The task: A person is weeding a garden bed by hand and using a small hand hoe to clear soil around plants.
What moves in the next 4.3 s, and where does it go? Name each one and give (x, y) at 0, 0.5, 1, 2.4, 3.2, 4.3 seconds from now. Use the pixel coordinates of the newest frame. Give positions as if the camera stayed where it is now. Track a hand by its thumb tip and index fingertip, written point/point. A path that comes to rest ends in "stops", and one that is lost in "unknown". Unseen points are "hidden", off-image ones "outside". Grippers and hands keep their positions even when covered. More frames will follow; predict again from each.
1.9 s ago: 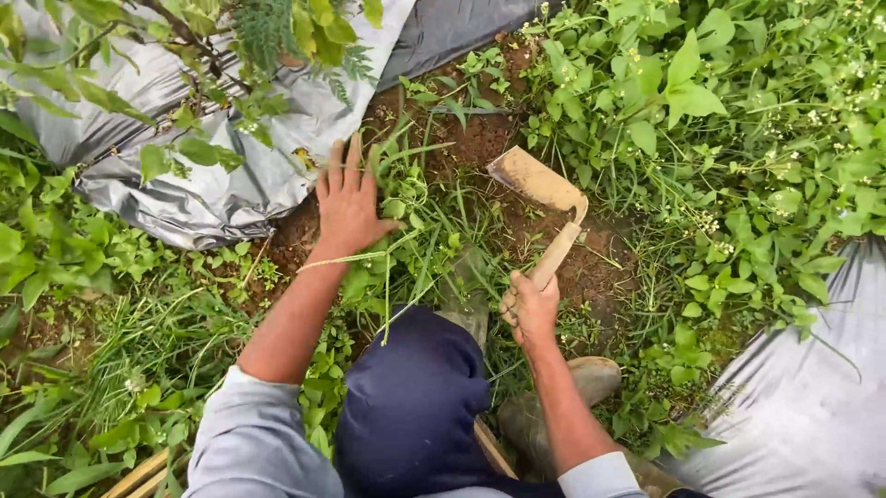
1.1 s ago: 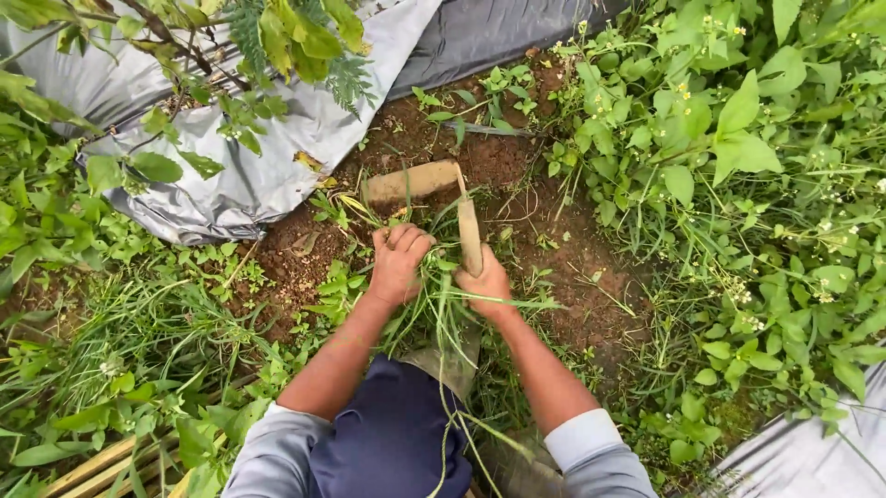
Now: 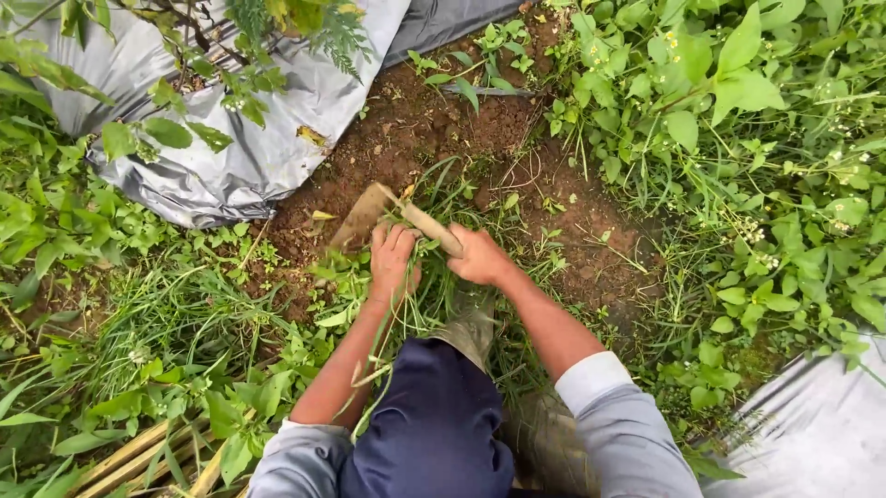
small hand hoe with wooden handle: (406, 209) (470, 192) (491, 187) (381, 226) (449, 199) (611, 166)
bunch of long grass and leafy weeds: (426, 263) (444, 265) (456, 261) (422, 288) (457, 273) (509, 266)
left hand: (416, 258)/(418, 240) (424, 257)/(430, 257) (439, 272)/(438, 276) (395, 299)/(403, 293) (426, 305)/(433, 298) (479, 251)/(484, 252)
right hand: (448, 267)/(449, 250) (485, 252)/(490, 243) (495, 252)/(501, 239) (437, 258)/(434, 250) (492, 242)/(491, 231) (552, 205)/(570, 205)

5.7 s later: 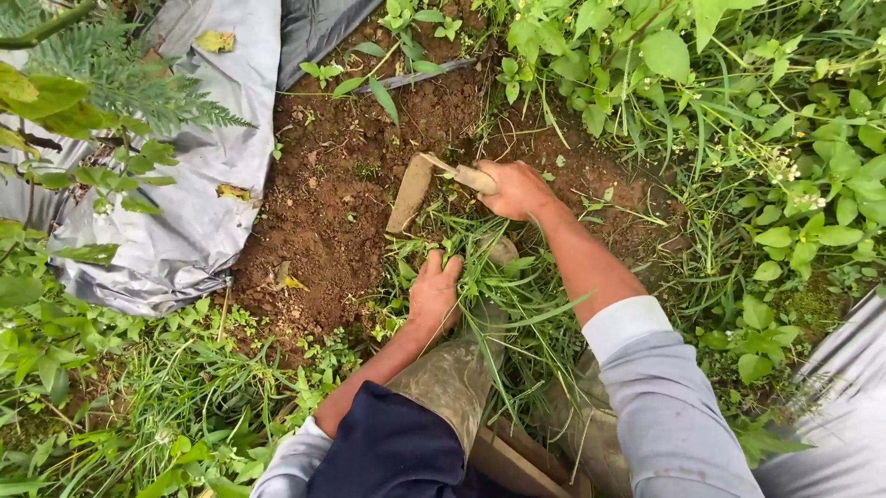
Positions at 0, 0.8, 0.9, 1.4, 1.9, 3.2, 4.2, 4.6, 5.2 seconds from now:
small hand hoe with wooden handle: (455, 172) (497, 174) (493, 182) (499, 175) (499, 172) (502, 187) (601, 220) (636, 216) (632, 218)
bunch of long grass and leafy weeds: (480, 279) (479, 278) (482, 282) (482, 285) (480, 282) (477, 286) (394, 285) (518, 274) (473, 227)
left hand: (447, 281)/(457, 267) (443, 286)/(453, 269) (443, 291)/(452, 275) (446, 298)/(452, 277) (449, 298)/(453, 277) (446, 313)/(455, 287) (383, 283)/(400, 261) (454, 255)/(504, 219) (418, 238)/(442, 197)
right hand: (479, 202)/(479, 188) (509, 219)/(508, 201) (507, 213)/(509, 200) (493, 209)/(506, 199) (490, 204)/(499, 195) (502, 230)/(514, 215) (606, 274)/(617, 250) (606, 252)/(619, 248) (599, 252)/(611, 250)

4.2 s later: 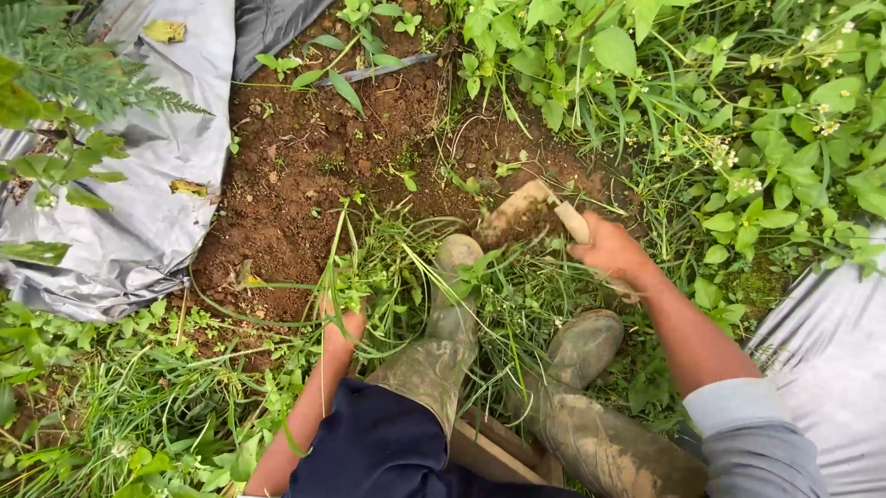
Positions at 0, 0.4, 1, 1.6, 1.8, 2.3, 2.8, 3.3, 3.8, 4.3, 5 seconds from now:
small hand hoe with wooden handle: (561, 208) (593, 204) (590, 206) (589, 207) (591, 207) (589, 208) stops
bunch of long grass and leafy weeds: (363, 279) (483, 261) (437, 217) (426, 250) (393, 227) (403, 217) (450, 266) (467, 223) (466, 217) (266, 399) hidden
left hand: (351, 278)/(368, 255) (420, 245)/(468, 209) (384, 229)/(406, 188) (399, 284)/(398, 282) (356, 240)/(365, 217) (378, 258)/(379, 236) (405, 268)/(412, 260) (419, 243)/(425, 235) (436, 209)/(436, 211) (224, 462)/(224, 417) (323, 108)/(307, 97)
right hand: (567, 259)/(576, 236) (567, 239)/(580, 235) (561, 240)/(572, 238) (562, 238)/(572, 236) (564, 240)/(574, 234) (562, 241)/(572, 234) (561, 240)/(571, 239) (562, 241)/(569, 237) (559, 241)/(567, 241) (556, 247)/(565, 240) (555, 247)/(564, 250)

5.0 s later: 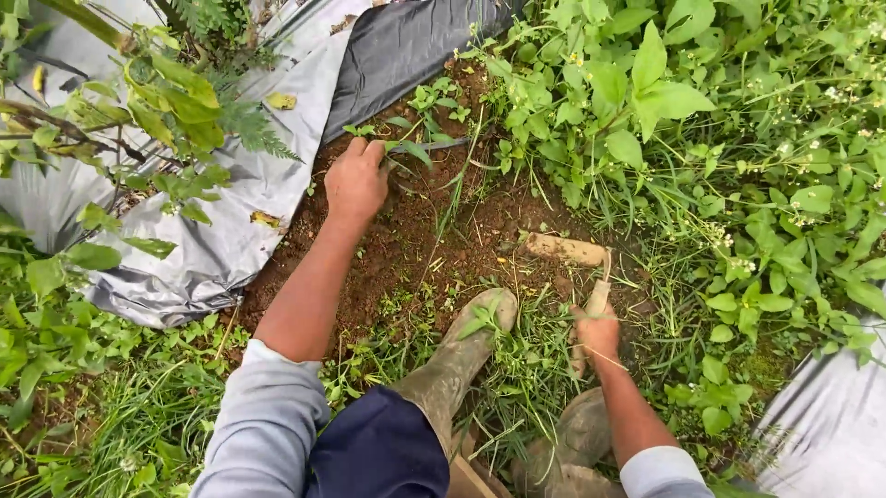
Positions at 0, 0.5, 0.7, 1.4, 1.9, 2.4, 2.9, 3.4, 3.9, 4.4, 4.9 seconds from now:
small hand hoe with wooden handle: (602, 282) (601, 283) (601, 282) (598, 282) (601, 282) (602, 283) (599, 284) (599, 284) (602, 278) (581, 266) (581, 266)
silver plastic mulch sheet: (221, 208) (221, 208) (221, 208) (221, 208) (221, 216) (299, 201) (293, 208) (265, 212) (273, 224) (264, 234) (211, 259)
small broad-leaved weed plant: (399, 144) (418, 134) (420, 129) (409, 164) hidden hidden hidden hidden hidden hidden hidden
narrow grey plastic strip: (440, 144) (440, 144) (440, 144) (445, 137) (418, 206) (418, 206) (418, 206) (418, 206) (418, 206) (418, 206) hidden
left hand: (389, 167)/(379, 157) (420, 147)/(408, 147) (402, 129)/(446, 97) (399, 126)/(407, 130) (352, 180)/(311, 146) (353, 284)/(364, 275) (344, 309)/(346, 294) (234, 375)/(224, 366) (274, 399)/(247, 407) (240, 402)/(210, 406) (240, 410)/(219, 407)
right hand: (571, 310)/(578, 315) (569, 307)/(579, 312) (570, 306)/(579, 303) (567, 305)/(580, 302) (570, 310)/(580, 314) (571, 308)/(580, 312) (572, 310)/(577, 314) (569, 312)/(580, 312) (569, 320)/(602, 316) (425, 303)/(428, 285) (197, 418)/(188, 406)

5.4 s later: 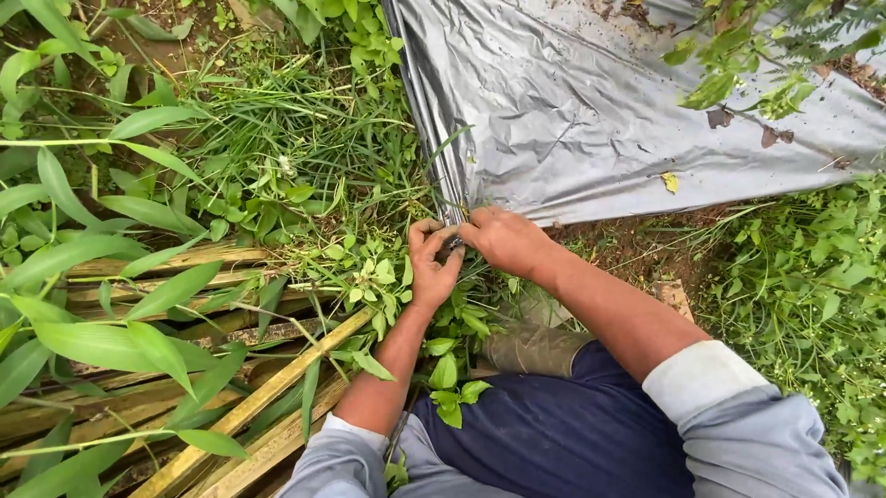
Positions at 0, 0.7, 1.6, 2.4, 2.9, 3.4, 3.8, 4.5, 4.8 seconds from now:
small hand hoe with wooden handle: (673, 296) (673, 296) (673, 296) (673, 296) (673, 296) (673, 296) (662, 348) (650, 336) (644, 333)
silver plastic mulch sheet: (581, 118) (587, 121) (580, 123) (579, 123) (587, 110) (602, 95) stops
left hand: (459, 245)/(459, 227) (448, 234)/(454, 237) (449, 231)/(457, 236) (445, 241)/(454, 248) (472, 243)/(484, 256) (583, 275)/(626, 282) (561, 255)/(567, 251) (502, 278)/(491, 268) (555, 304)/(536, 290)
right hand: (471, 236)/(470, 236) (454, 244)/(459, 249) (453, 242)/(457, 249) (464, 228)/(461, 237) (555, 240)/(558, 212) (707, 376)/(693, 379) (641, 395)/(637, 398) (629, 380)/(631, 383) (622, 375)/(625, 378)

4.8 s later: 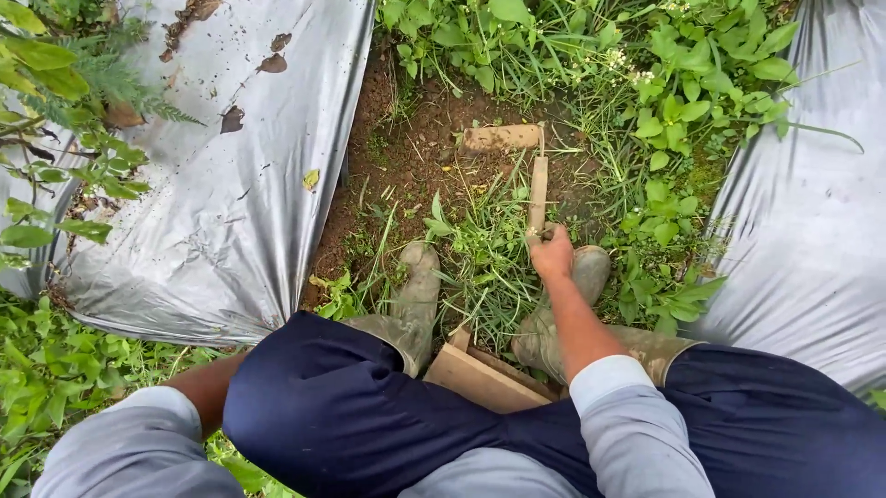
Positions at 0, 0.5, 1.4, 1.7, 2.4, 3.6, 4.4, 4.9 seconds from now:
small hand hoe with wooden handle: (540, 163) (539, 160) (552, 139) (559, 147) (556, 159) (573, 197) (584, 201) (577, 225)
handful of cut grass: (485, 246) (485, 246) (502, 246) (500, 247) (507, 257) (521, 289) (500, 309) (500, 304)
left hand: (353, 312)/(344, 316) (379, 283)/(400, 242) (491, 249)/(482, 249) (490, 252)/(487, 253) (489, 270)/(488, 266) (514, 318)/(514, 312) (501, 339)/(496, 339) (498, 342)/(495, 344)
right hand: (524, 238)/(540, 229) (517, 225)/(536, 227) (549, 203)/(557, 196) (548, 216)/(557, 206) (561, 220)/(568, 212) (596, 254)/(601, 242) (618, 258)/(620, 247) (614, 279)/(616, 266)

